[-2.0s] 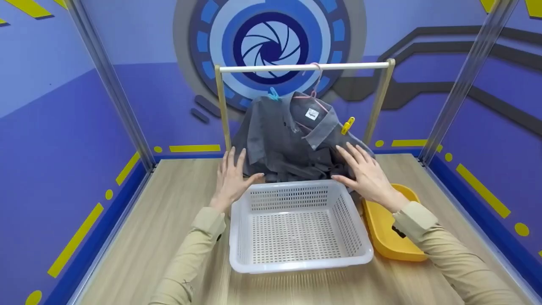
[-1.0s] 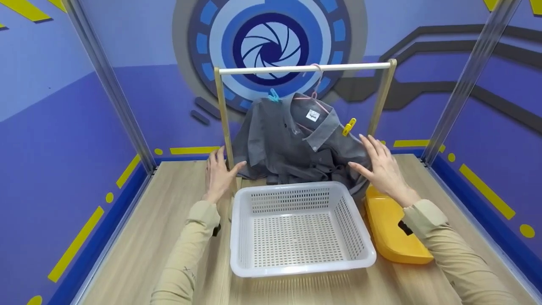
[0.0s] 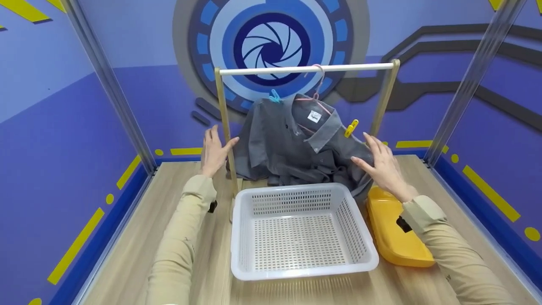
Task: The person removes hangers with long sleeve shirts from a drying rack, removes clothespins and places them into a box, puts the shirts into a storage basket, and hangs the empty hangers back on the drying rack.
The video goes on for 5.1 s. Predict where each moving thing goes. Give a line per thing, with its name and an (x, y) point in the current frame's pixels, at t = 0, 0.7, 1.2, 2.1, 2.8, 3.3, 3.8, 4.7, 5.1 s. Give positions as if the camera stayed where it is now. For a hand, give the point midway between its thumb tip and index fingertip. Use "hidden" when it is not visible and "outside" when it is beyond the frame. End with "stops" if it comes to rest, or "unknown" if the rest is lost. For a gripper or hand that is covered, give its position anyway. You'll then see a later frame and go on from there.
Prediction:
yellow clothespin: (351, 128) (351, 128) (351, 128) (351, 128) (350, 130) (353, 127) (361, 122) (366, 121) (367, 125)
blue clothespin: (275, 97) (275, 97) (275, 97) (275, 97) (273, 98) (274, 97) (275, 95) (272, 97) (268, 107)
right hand: (361, 150) (361, 149) (359, 150) (361, 149) (364, 152) (368, 149) (378, 144) (385, 143) (386, 147)

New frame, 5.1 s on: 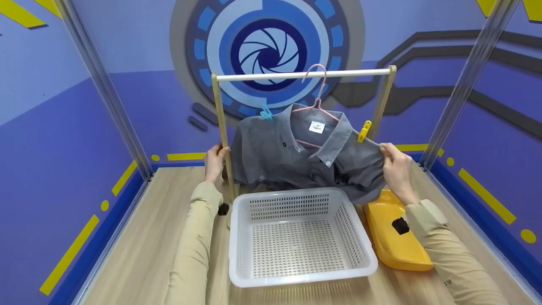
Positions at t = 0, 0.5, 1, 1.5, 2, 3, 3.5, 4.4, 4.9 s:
grey long-sleeve shirt: (307, 158) (310, 162) (314, 168) (317, 170) (318, 173) (312, 191) (308, 197) (304, 205) (304, 206)
pink hanger: (318, 105) (321, 109) (324, 117) (325, 119) (323, 127) (310, 154) (304, 167) (300, 179) (299, 181)
yellow clothespin: (364, 130) (370, 133) (375, 138) (378, 139) (375, 145) (364, 165) (357, 176) (351, 190) (350, 191)
blue clothespin: (266, 113) (266, 117) (265, 132) (266, 137) (264, 149) (259, 185) (255, 197) (253, 208) (252, 212)
right hand: (384, 152) (388, 153) (393, 155) (396, 156) (393, 162) (385, 180) (379, 189) (374, 205) (373, 206)

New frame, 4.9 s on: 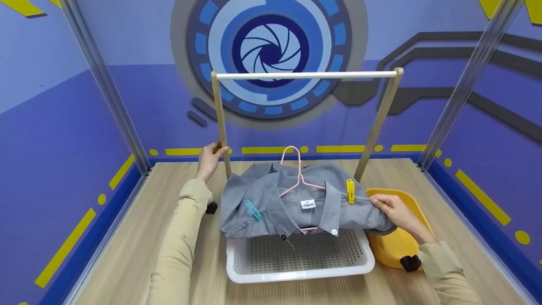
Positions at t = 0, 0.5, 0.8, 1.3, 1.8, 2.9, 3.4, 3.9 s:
blue clothespin: (253, 210) (254, 211) (254, 211) (253, 208) (254, 204) (251, 201) stops
left hand: (231, 147) (229, 151) (223, 154) (235, 170) (242, 191) (252, 213) stops
right hand: (373, 206) (374, 207) (373, 207) (371, 206) (372, 205) (367, 204) stops

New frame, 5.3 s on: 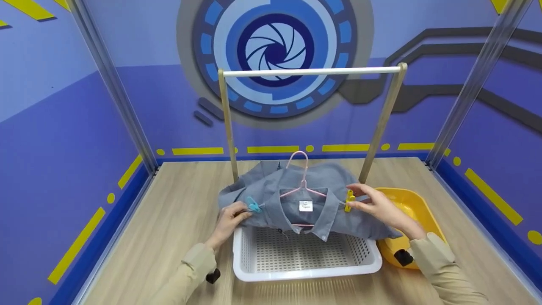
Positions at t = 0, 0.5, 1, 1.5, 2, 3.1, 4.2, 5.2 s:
yellow clothespin: (349, 200) (350, 202) (350, 204) (351, 202) (351, 203) (354, 194) (376, 185) (404, 188)
right hand: (351, 199) (350, 202) (351, 202) (354, 200) (355, 199) (358, 192) (379, 183) (402, 190)

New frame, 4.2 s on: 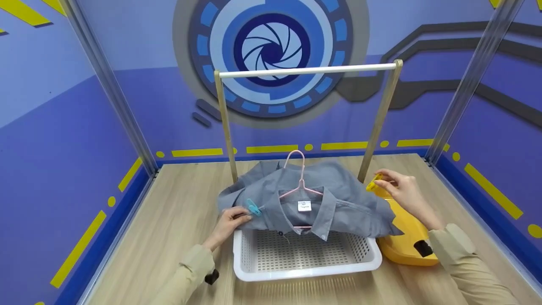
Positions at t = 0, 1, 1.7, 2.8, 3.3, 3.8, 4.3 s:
yellow clothespin: (374, 182) (403, 184) (404, 202) (404, 210) (402, 213) stops
right hand: (378, 181) (401, 187) (403, 201) (401, 210) (400, 212) (402, 214) (403, 208)

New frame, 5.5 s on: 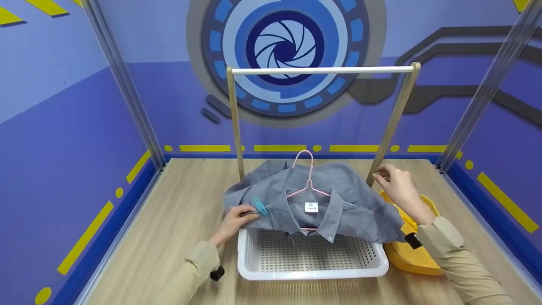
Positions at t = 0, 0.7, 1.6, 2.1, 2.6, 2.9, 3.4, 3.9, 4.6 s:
pink hanger: hidden (310, 186) (308, 186) (310, 173) (309, 186) stops
right hand: (377, 176) (348, 178) (311, 186) (289, 193) (271, 202) (265, 202) (260, 202) (257, 204) (256, 207)

